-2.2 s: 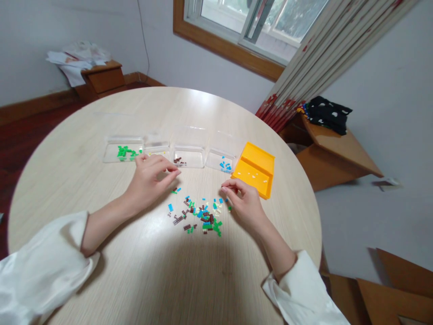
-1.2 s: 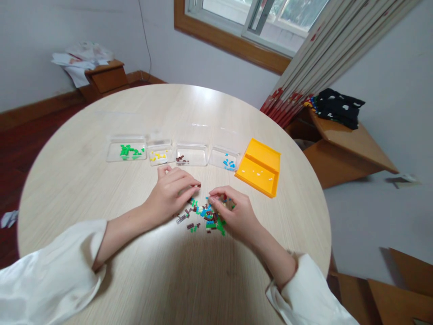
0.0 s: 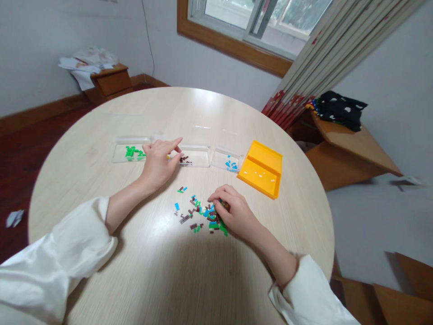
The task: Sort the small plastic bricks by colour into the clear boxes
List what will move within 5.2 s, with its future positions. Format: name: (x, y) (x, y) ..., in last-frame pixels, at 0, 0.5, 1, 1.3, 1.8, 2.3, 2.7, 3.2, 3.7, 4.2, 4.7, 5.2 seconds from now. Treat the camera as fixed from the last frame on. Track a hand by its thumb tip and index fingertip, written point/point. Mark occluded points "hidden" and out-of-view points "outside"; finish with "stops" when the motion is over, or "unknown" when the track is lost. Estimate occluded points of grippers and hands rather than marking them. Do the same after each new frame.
small brown brick: hidden (196, 202) (194, 201) (202, 192) (204, 186) (204, 186) (204, 186) (203, 186) (199, 179) (187, 156) (188, 156) hidden
small brown brick: hidden hidden hidden hidden hidden hidden hidden hidden (217, 216) (214, 204) (216, 191) (212, 188)
left hand: (181, 152)/(183, 142) (186, 160)/(189, 160) (191, 167)/(192, 172) (198, 180)/(198, 184) (203, 187)/(203, 190) (201, 186)/(206, 188) (201, 187)/(205, 189) (201, 186)/(202, 187) (197, 178)/(197, 180) (183, 157)/(185, 157) (186, 160)/(188, 157) (208, 192)/(207, 187)
right hand: (216, 200)/(209, 204) (205, 206)/(194, 202) (199, 209)/(189, 202) (209, 197)/(197, 195) (211, 194)/(202, 189) (212, 193)/(203, 187) (212, 193)/(205, 187) (218, 195)/(214, 193) (217, 218)/(212, 216) (214, 208)/(214, 210) (218, 193)/(215, 193) (213, 192)/(213, 191)

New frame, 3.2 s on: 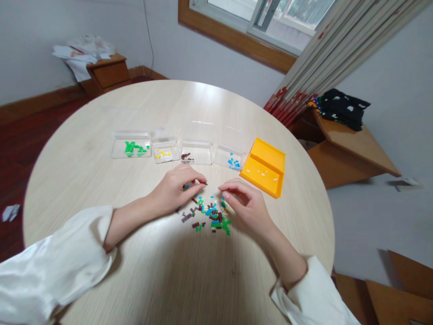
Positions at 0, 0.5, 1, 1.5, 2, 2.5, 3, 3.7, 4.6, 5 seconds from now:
small brown brick: (206, 184) (201, 177) (189, 153) (190, 153) hidden hidden hidden hidden hidden hidden
small brown brick: hidden (219, 215) (217, 203) (219, 190) (215, 187) (213, 188) (189, 157) (188, 153) hidden hidden
small brown brick: hidden hidden hidden hidden hidden hidden hidden (212, 205) (216, 192) (212, 192)
left hand: (204, 184)/(205, 186) (200, 176)/(199, 178) (185, 154)/(187, 154) (188, 157)/(190, 154) (211, 191)/(210, 186) (208, 189)/(209, 188) (186, 158)/(185, 159) (184, 155)/(184, 156) (203, 183)/(203, 180) (210, 192)/(209, 193)
right hand: (221, 194)/(217, 192) (219, 217)/(214, 215) (217, 207)/(216, 209) (221, 192)/(218, 192) (217, 192)/(216, 190) (215, 192)/(212, 190) (211, 202)/(206, 204) (213, 206)/(212, 208) (219, 192)/(218, 196) (216, 193)/(214, 197)

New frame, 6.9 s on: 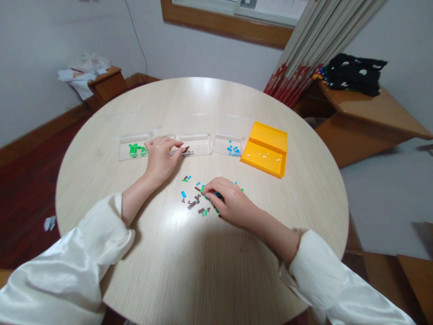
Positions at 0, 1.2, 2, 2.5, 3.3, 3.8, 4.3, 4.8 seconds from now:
small brown brick: (203, 193) (213, 177) (184, 145) hidden hidden hidden hidden hidden
left hand: (183, 147)/(183, 148) (213, 180)/(212, 178) (183, 146)/(183, 150) (185, 148)/(186, 151) (187, 148)/(186, 152) (189, 152)/(190, 155) stops
right hand: (206, 193)/(203, 198) (213, 180)/(217, 179) (211, 188)/(208, 187) (203, 197)/(197, 199) (200, 201)/(199, 201) stops

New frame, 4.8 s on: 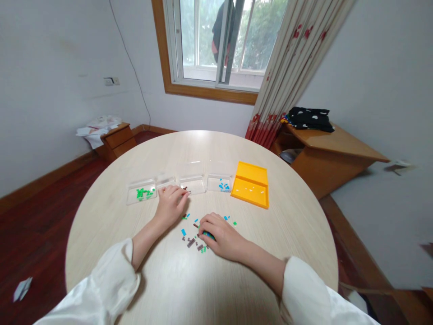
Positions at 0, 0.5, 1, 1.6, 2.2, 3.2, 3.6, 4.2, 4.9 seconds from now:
small brown brick: hidden hidden hidden hidden (201, 229) (209, 212) (208, 211) (188, 189) (186, 189)
left hand: (187, 194)/(188, 197) (183, 193)/(184, 196) (184, 194)/(185, 196) (183, 194)/(184, 198) (183, 195)/(183, 197) (200, 209)/(201, 206) (204, 215)/(205, 214) (187, 192)/(187, 194) (183, 189)/(180, 195)
right hand: (200, 236)/(199, 238) (201, 234)/(200, 238) (201, 235)/(199, 237) (202, 231)/(200, 234) (204, 229)/(202, 233) (211, 213)/(210, 216) (209, 212)/(208, 215) (209, 215)/(205, 207) (206, 223)/(199, 222)

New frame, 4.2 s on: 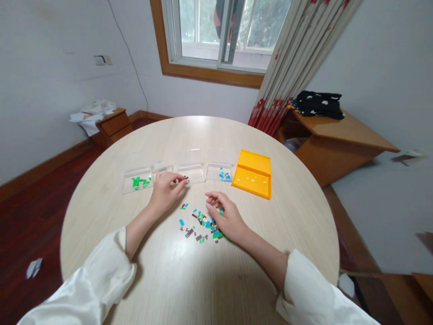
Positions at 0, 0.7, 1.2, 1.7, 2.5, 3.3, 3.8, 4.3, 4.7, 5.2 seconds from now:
long thin brown brick: (194, 216) (194, 216) (194, 215) (202, 212) (205, 204) (181, 175) hidden hidden hidden hidden
left hand: (185, 181)/(186, 183) (181, 177)/(178, 184) (181, 181)/(175, 192) (192, 193)/(188, 200) (203, 204)/(202, 207) (178, 177)/(179, 175) (182, 177)/(161, 152) (184, 186)/(173, 198) (189, 198)/(188, 202) (179, 197)/(182, 201)
right hand: (208, 205)/(204, 197) (205, 213)/(198, 212) (199, 226)/(190, 223) (205, 213)/(199, 215) (208, 207)/(204, 205) (206, 212)/(200, 208) (206, 212)/(200, 208) (214, 213)/(204, 217) (212, 213)/(201, 212) (211, 211)/(203, 203)

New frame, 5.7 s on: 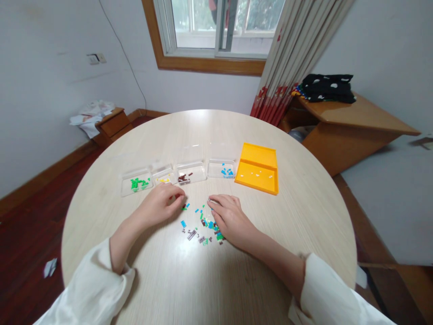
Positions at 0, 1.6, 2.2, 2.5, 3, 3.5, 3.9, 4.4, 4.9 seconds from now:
small brown brick: (185, 206) (185, 206) (185, 206) (185, 206) (185, 206) (185, 206) (185, 206) (183, 192) hidden
left hand: (184, 198)/(186, 202) (184, 186)/(184, 183) (170, 179)/(173, 173) (171, 176)/(176, 171) (164, 163)/(179, 168) (183, 203)/(187, 202) (183, 208)/(188, 211) (185, 197)/(187, 196) (193, 201)/(189, 202)
right hand: (215, 211)/(204, 205) (214, 211)/(200, 199) (212, 212)/(199, 202) (212, 212)/(199, 203) (212, 212)/(199, 204) (211, 213)/(199, 204) (208, 218)/(198, 216) (204, 226)/(199, 227) (206, 219)/(199, 221)

